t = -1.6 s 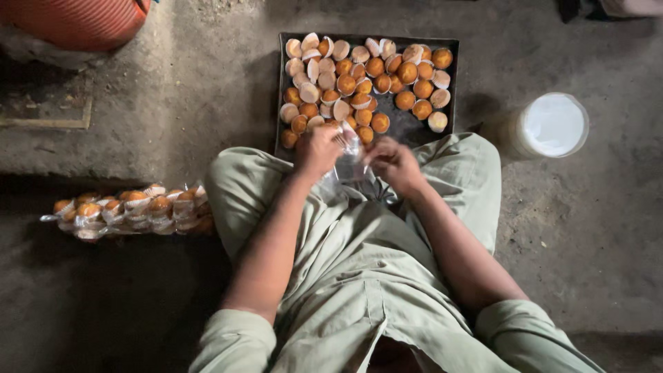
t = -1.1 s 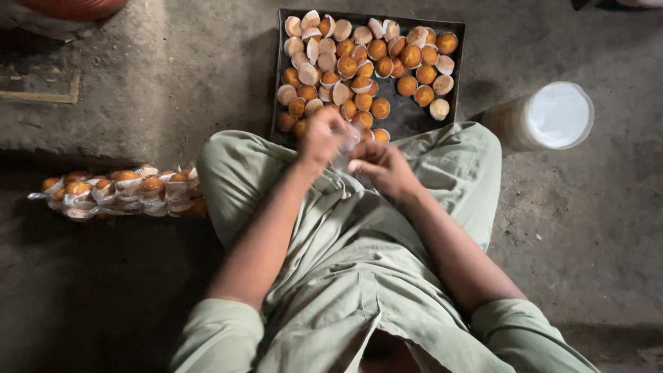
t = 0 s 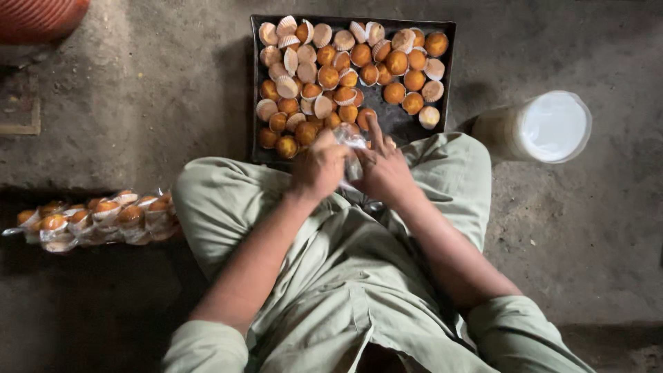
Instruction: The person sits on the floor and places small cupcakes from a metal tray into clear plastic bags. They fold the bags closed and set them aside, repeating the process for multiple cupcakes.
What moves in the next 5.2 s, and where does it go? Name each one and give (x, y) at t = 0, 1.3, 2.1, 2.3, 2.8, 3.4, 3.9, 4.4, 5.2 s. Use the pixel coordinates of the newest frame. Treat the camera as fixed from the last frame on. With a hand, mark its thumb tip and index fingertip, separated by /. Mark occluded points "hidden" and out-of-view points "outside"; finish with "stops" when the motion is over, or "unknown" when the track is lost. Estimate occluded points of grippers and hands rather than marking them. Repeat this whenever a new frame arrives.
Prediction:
clear plastic bag: (350, 153) (331, 70) (331, 104) (337, 135) (377, 147) (364, 158) (345, 138) (283, 87) (273, 86)
stack of small cupcakes: hidden (361, 112) (370, 144) (408, 147) hidden hidden hidden (277, 92) (270, 92)
left hand: (345, 148)/(351, 152) (351, 114)/(353, 95) (344, 130)/(366, 126) (325, 135)/(317, 128) (373, 159)/(386, 147) (357, 141)/(366, 139) (330, 124)/(349, 113) (261, 91)/(264, 62) (247, 89)/(249, 60)
right hand: (354, 178)/(353, 144) (357, 133)/(375, 101) (360, 162)/(395, 132) (395, 164)/(434, 132) (379, 175)/(363, 155) (363, 167)/(346, 152) (350, 159)/(330, 146) (341, 149)/(337, 136) (362, 132)/(364, 111)

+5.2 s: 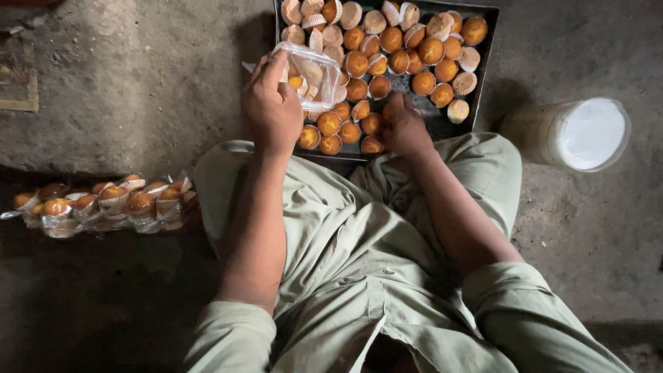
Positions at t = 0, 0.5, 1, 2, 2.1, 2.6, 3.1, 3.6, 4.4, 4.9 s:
clear plastic bag: (307, 77) (314, 77) (324, 71) (329, 97) (328, 103) (344, 112) (376, 142) (444, 150) (452, 208) (465, 195)
stack of small cupcakes: (302, 83) (309, 82) (319, 74) (323, 103) (321, 108) (339, 120) (367, 145) (399, 177) (438, 214) (434, 224)
stack of small cupcakes: hidden hidden hidden hidden hidden (375, 129) (416, 156) (438, 179) (459, 202) (450, 204)
left hand: (278, 79)/(283, 47) (284, 80)/(291, 48) (294, 73)/(303, 40) (301, 95)/(309, 67) (299, 99)/(307, 71) (313, 110)/(324, 86) (354, 141)/(378, 112) (443, 153)/(474, 140) (534, 265)/(543, 270) (499, 244)/(496, 242)
right hand: (386, 125)/(390, 104) (361, 96)/(374, 70) (365, 133)/(358, 99) (359, 141)/(369, 113) (372, 134)/(371, 109) (362, 127)/(363, 104) (401, 171)/(420, 144) (434, 164)/(428, 162) (474, 228)/(481, 199) (487, 280)/(481, 265)

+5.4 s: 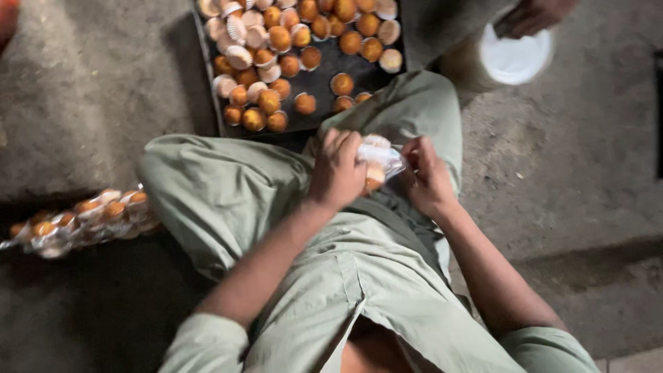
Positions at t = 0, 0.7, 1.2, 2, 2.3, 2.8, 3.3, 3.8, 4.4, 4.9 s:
clear plastic bag: (377, 162) (325, 208) (394, 124) (407, 137) (413, 145) (430, 148) (77, 165) hidden hidden hidden
stack of small cupcakes: (373, 178) hidden hidden hidden hidden hidden (76, 182) hidden hidden hidden
stack of small cupcakes: (376, 148) (323, 202) (397, 118) hidden hidden hidden (78, 146) hidden hidden hidden
left hand: (362, 157)/(363, 143) (316, 221)/(317, 231) (383, 156)/(384, 147) (417, 168)/(433, 128) (417, 176)/(441, 141) (429, 173)/(433, 179) (24, 180)/(39, 186) (176, 218)/(172, 220) (164, 147)/(152, 136) (282, 123)/(273, 93)
right hand: (404, 168)/(407, 154) (356, 221)/(345, 209) (388, 167)/(386, 133) (430, 160)/(431, 147) (420, 186)/(409, 161) (441, 166)/(442, 153) (441, 128)/(443, 132) (449, 123)/(448, 119) (510, 57)/(509, 57) (481, 79)/(480, 67)

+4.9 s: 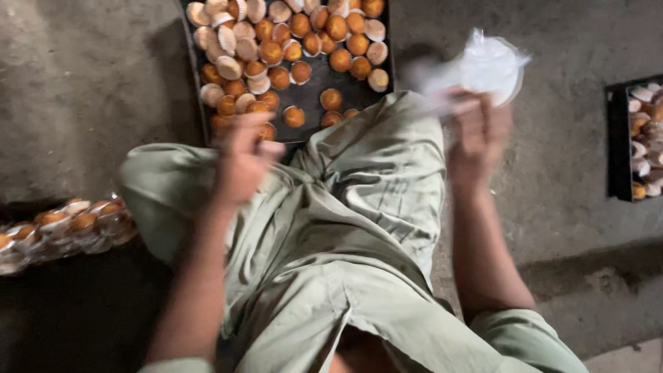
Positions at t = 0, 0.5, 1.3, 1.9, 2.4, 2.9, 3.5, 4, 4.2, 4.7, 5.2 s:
clear plastic bag: (456, 81) (337, 107) (327, 84) (298, 130) (294, 106) (279, 132) (300, 147) (304, 125) (302, 138) (301, 131) (173, 35)
left hand: (276, 142)/(269, 113) (290, 139)/(286, 126) (297, 130)/(299, 104) (286, 115)/(287, 109) (235, 104)/(219, 91) (273, 115)/(273, 96) (297, 130)/(295, 111) (316, 156)/(325, 120) (283, 114)/(283, 95) (321, 144)/(334, 131) (237, 78)/(210, 58)
right hand: (465, 112)/(463, 101) (324, 134)/(325, 128) (315, 137)/(298, 121) (313, 115)/(315, 113) (350, 92)/(355, 102) (310, 124)/(310, 123) (309, 145)/(309, 145) (335, 110)/(338, 96) (320, 139)/(307, 126) (316, 150)/(314, 138) (320, 94)/(319, 78)

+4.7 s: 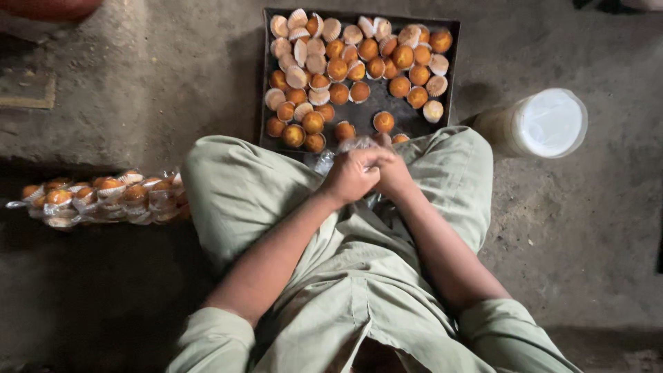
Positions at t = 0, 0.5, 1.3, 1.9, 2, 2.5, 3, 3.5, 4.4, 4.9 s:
clear plastic bag: (354, 150) (258, 44) (303, 70) (361, 83) (362, 83) (360, 89) (354, 135) (363, 135) (359, 143) (299, 80)
stack of small cupcakes: hidden hidden hidden (372, 125) (372, 124) (371, 129) (374, 145) hidden hidden (294, 80)
left hand: (374, 167)/(389, 157) (304, 91)/(285, 69) (329, 114)/(314, 80) (357, 119)/(370, 107) (355, 120)/(368, 108) (362, 119)/(371, 126) (346, 143)/(358, 131) (351, 147)/(371, 123) (344, 133)/(359, 126) (273, 79)/(283, 62)
right hand: (362, 171)/(362, 159) (379, 119)/(381, 104) (331, 132)/(332, 118) (366, 132)/(390, 106) (365, 131)/(390, 104) (359, 141)/(385, 111) (366, 160)/(377, 131) (357, 161)/(355, 153) (354, 164)/(351, 159) (398, 69)/(399, 44)

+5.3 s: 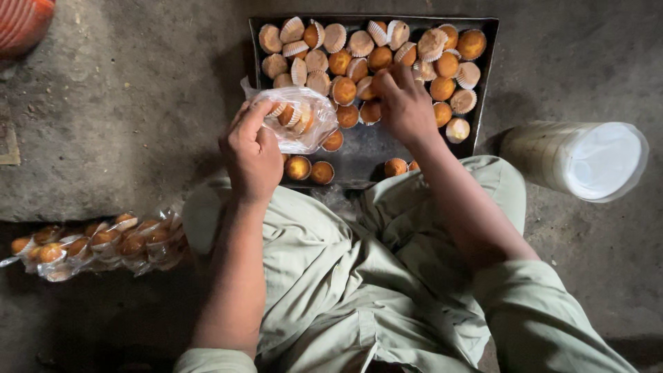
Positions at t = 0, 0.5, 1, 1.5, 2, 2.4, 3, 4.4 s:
clear plastic bag: (300, 119) (299, 122) (302, 125) (317, 133) (325, 141) (337, 146) (403, 164) (487, 266)
stack of small cupcakes: (294, 116) (291, 120) (293, 123) (308, 135) (319, 147) (329, 149) hidden hidden
stack of small cupcakes: hidden (397, 73) (387, 104) (387, 148) (382, 148) (400, 133) hidden (465, 266)
left hand: (258, 123)/(270, 99) (259, 127)/(269, 104) (265, 125)/(274, 105) (279, 130)/(290, 110) (297, 137)/(309, 120) (308, 145)/(321, 124) (385, 189)/(411, 164) (481, 257)/(502, 252)
right hand: (385, 96)/(383, 82) (393, 85)/(404, 56) (384, 107)/(403, 84) (378, 150)/(391, 127) (377, 163)/(383, 129) (387, 151)/(406, 112) (396, 191)/(388, 181) (495, 293)/(493, 283)

